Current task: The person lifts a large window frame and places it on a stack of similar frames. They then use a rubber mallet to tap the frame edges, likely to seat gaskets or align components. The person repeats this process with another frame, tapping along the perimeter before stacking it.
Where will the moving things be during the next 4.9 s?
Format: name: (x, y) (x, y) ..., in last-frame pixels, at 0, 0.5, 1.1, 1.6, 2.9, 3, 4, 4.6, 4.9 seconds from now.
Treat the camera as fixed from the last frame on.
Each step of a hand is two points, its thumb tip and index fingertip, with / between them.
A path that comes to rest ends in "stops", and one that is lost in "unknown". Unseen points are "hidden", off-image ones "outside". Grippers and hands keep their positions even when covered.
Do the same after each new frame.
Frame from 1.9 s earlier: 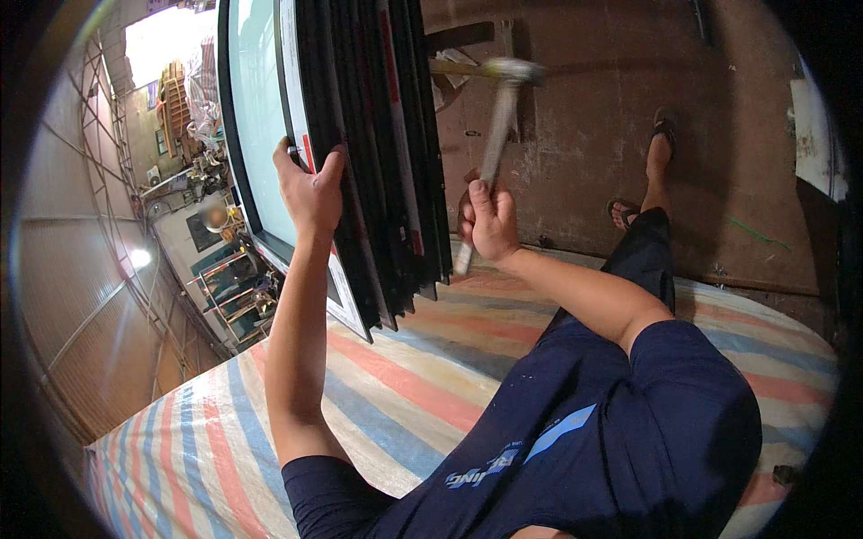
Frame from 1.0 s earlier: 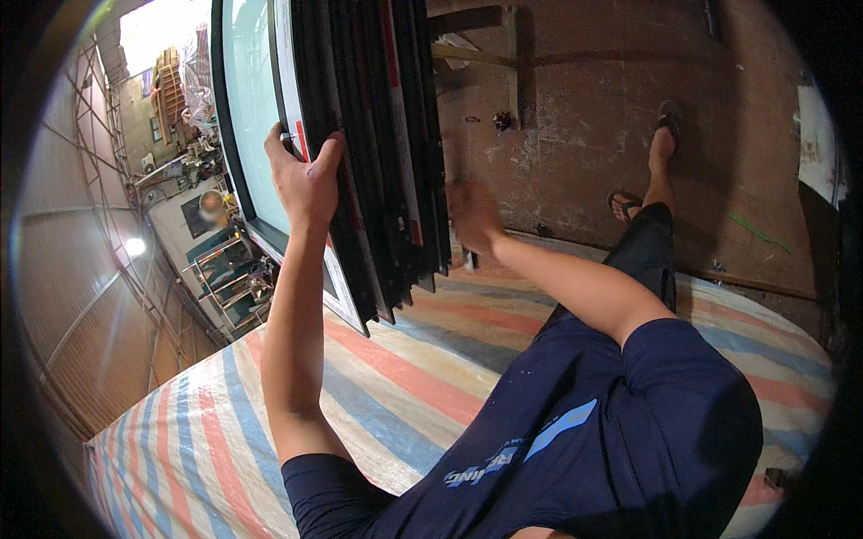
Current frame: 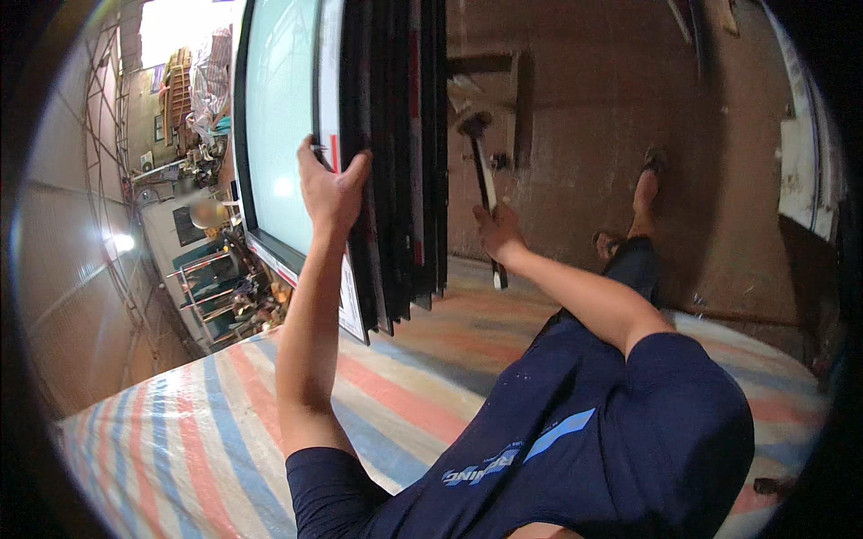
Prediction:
rubber mallet with metal handle: (484, 182) (508, 97) (545, 85) hidden hidden hidden hidden hidden hidden
left hand: (364, 151)/(312, 139) (318, 144)/(319, 139) (371, 158)/(321, 150) (401, 96)/(321, 105) unknown
right hand: (476, 208)/(485, 220) (456, 134)/(457, 147) (566, 133)/(576, 132) (757, 172)/(756, 186) unknown

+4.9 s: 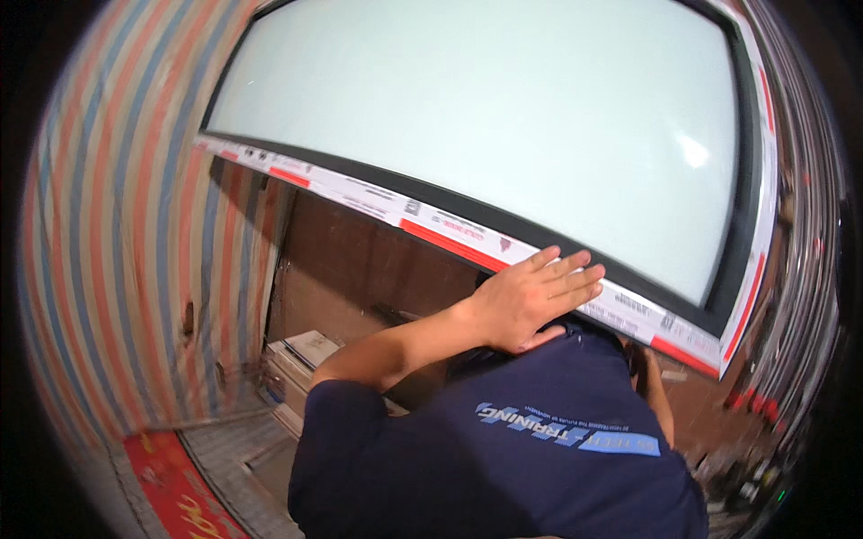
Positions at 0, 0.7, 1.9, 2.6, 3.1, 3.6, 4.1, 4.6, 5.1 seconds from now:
rubber mallet with metal handle: (620, 371) (634, 364) (677, 414) (742, 296) (764, 205) (770, 89) (706, 1) outside outside
left hand: (556, 335)/(592, 284) (516, 256)/(502, 172) (717, 217)/(709, 148) (636, 215)/(547, 195) (567, 259)/(490, 287) (693, 160)/(646, 153) (744, 78)/(709, 36) (745, 86)/(715, 53) (748, 86)/(721, 56)
right hand: (629, 341)/(628, 350) (622, 343)/(623, 349) (679, 391)/(677, 406) (732, 286)/(729, 296) (757, 204)/(760, 212) (781, 116)/(778, 111) (729, 20)/(722, 22) outside outside

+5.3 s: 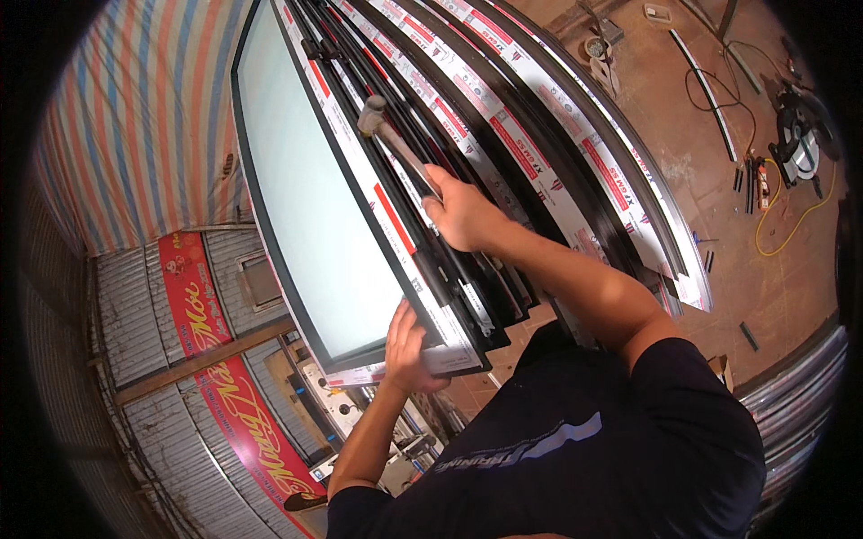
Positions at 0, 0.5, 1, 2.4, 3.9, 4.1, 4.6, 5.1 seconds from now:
rubber mallet with metal handle: (409, 158) (452, 142) (470, 122) (466, 156) (362, 7) (348, 16) (343, 31) (337, 3)
left hand: (442, 365)/(426, 330) (445, 366)/(429, 328) (444, 366)/(432, 325) (443, 367)/(429, 326) (454, 381)/(439, 334) (457, 387)/(440, 346) (461, 391)/(439, 357) (461, 389)/(438, 357)
right hand: (428, 194)/(428, 172) (462, 182)/(457, 166) (464, 172)/(463, 162) (474, 183)/(475, 183) (370, 36)/(367, 41) (357, 29)/(359, 37) (351, 43)/(357, 40) (344, 21)/(350, 15)

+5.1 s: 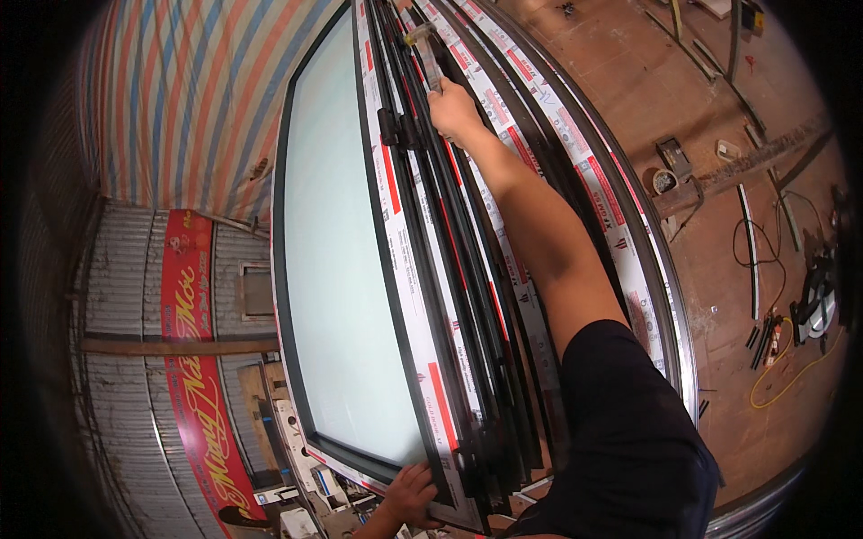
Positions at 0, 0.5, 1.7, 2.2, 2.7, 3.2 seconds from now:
rubber mallet with metal handle: (430, 67) (415, 91) (474, 125) (451, 386) (396, 408) (404, 445)
left hand: (448, 518)/(434, 488) (448, 519)/(435, 487) (463, 512)/(466, 473) (484, 485)/(466, 461) (349, 439)/(324, 419) (321, 417)/(312, 408)
right hand: (432, 94)/(439, 86) (420, 114)/(425, 114) (473, 155)/(476, 146) (388, 361)/(394, 341) (412, 426)/(420, 409) (408, 467)/(414, 438)

